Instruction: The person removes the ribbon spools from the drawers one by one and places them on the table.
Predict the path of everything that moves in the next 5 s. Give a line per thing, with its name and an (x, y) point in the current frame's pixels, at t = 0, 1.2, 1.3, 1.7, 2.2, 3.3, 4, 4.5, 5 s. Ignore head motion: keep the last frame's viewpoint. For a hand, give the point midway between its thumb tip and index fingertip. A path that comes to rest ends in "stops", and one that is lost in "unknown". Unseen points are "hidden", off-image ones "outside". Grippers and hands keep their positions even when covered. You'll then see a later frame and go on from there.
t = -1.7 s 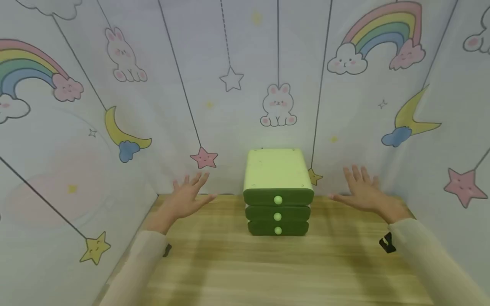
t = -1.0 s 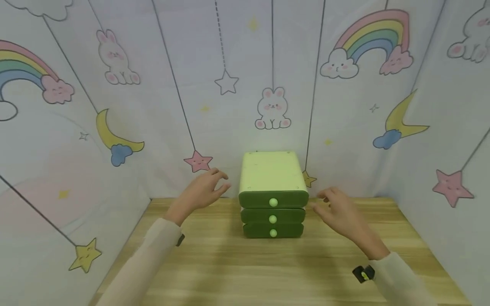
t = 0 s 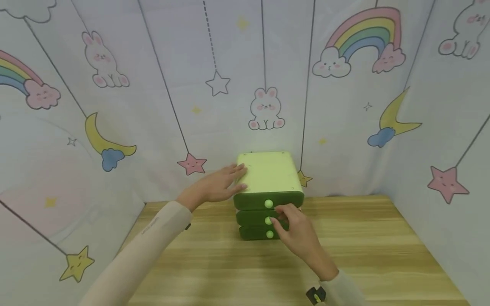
green drawer with round knob: (269, 201) (269, 201) (269, 201) (268, 201) (268, 201) (270, 213) (271, 220) (272, 229) (273, 236)
right hand: (268, 215) (261, 206) (261, 206) (261, 203) (261, 205) (262, 216) (264, 224) (265, 232) (265, 238)

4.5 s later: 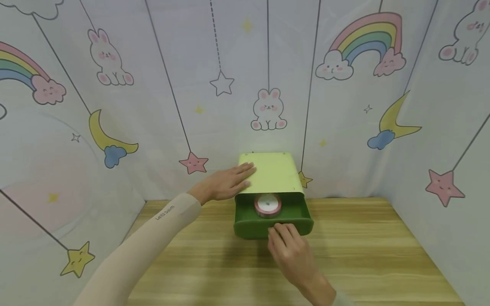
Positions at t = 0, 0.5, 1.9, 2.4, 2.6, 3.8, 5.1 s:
green drawer with round knob: (273, 228) (274, 234) (274, 239) stops
pink ribbon spool: (268, 204) (268, 204) (268, 204) (268, 204) (268, 204) (267, 212) (267, 216)
right hand: (266, 230) (266, 236) (266, 238) (272, 223) (271, 220) (264, 215) (252, 214)

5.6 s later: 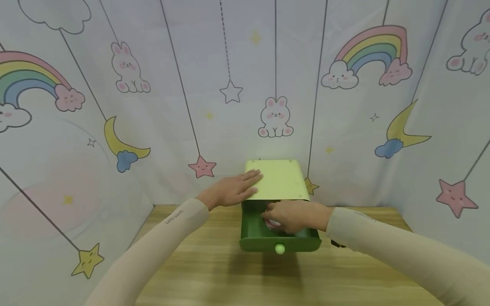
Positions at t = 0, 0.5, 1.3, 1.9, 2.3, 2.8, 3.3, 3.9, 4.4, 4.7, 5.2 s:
pink ribbon spool: (276, 220) (278, 222) (281, 221) (292, 210) (304, 206) (319, 201) (330, 199) (330, 205) (326, 207) (323, 210) (321, 214)
right hand: (264, 221) (270, 225) (270, 224) (279, 213) (289, 208) (303, 202) (314, 200) (315, 205) (312, 206) (310, 210) (307, 218)

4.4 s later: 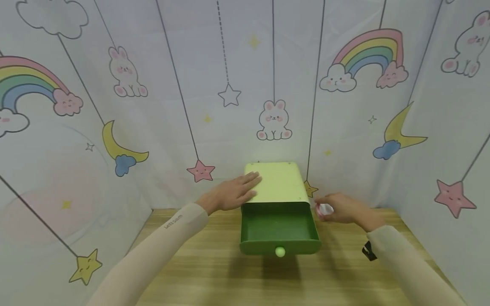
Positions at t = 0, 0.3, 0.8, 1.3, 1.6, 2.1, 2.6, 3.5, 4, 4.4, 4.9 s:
pink ribbon spool: (325, 210) (322, 212) (321, 217) (321, 222) (320, 222) (320, 223) stops
right hand: (311, 209) (309, 213) (307, 220) (307, 224) (307, 225) (308, 226) (308, 226) (310, 213) (312, 211) (309, 214) (303, 222)

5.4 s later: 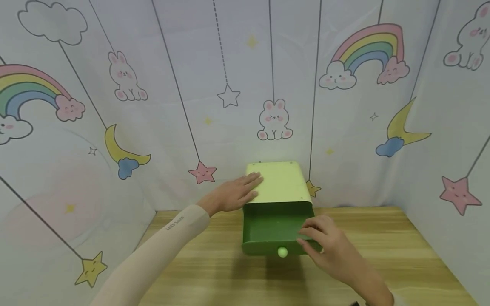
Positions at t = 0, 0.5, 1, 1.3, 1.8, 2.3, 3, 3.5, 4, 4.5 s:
green drawer with round knob: (283, 248) (283, 248) (282, 247) (282, 248) (283, 247) (282, 243) (282, 234) (280, 226) (279, 220) (278, 214)
right hand: (292, 238) (278, 254) (274, 256) (276, 254) (275, 253) (274, 248) (273, 239) (271, 231) (271, 224) (270, 217)

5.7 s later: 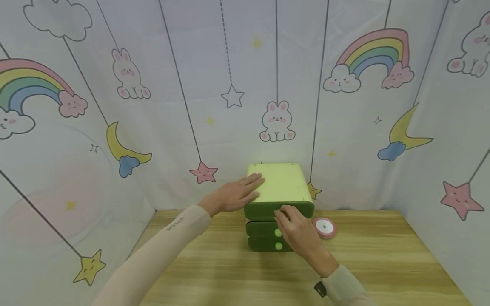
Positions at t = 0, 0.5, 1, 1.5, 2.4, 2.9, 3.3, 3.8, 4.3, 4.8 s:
right hand: (271, 215) (271, 216) (270, 216) (269, 216) (272, 234) (270, 235) (272, 233) (272, 233) (271, 234) (271, 237)

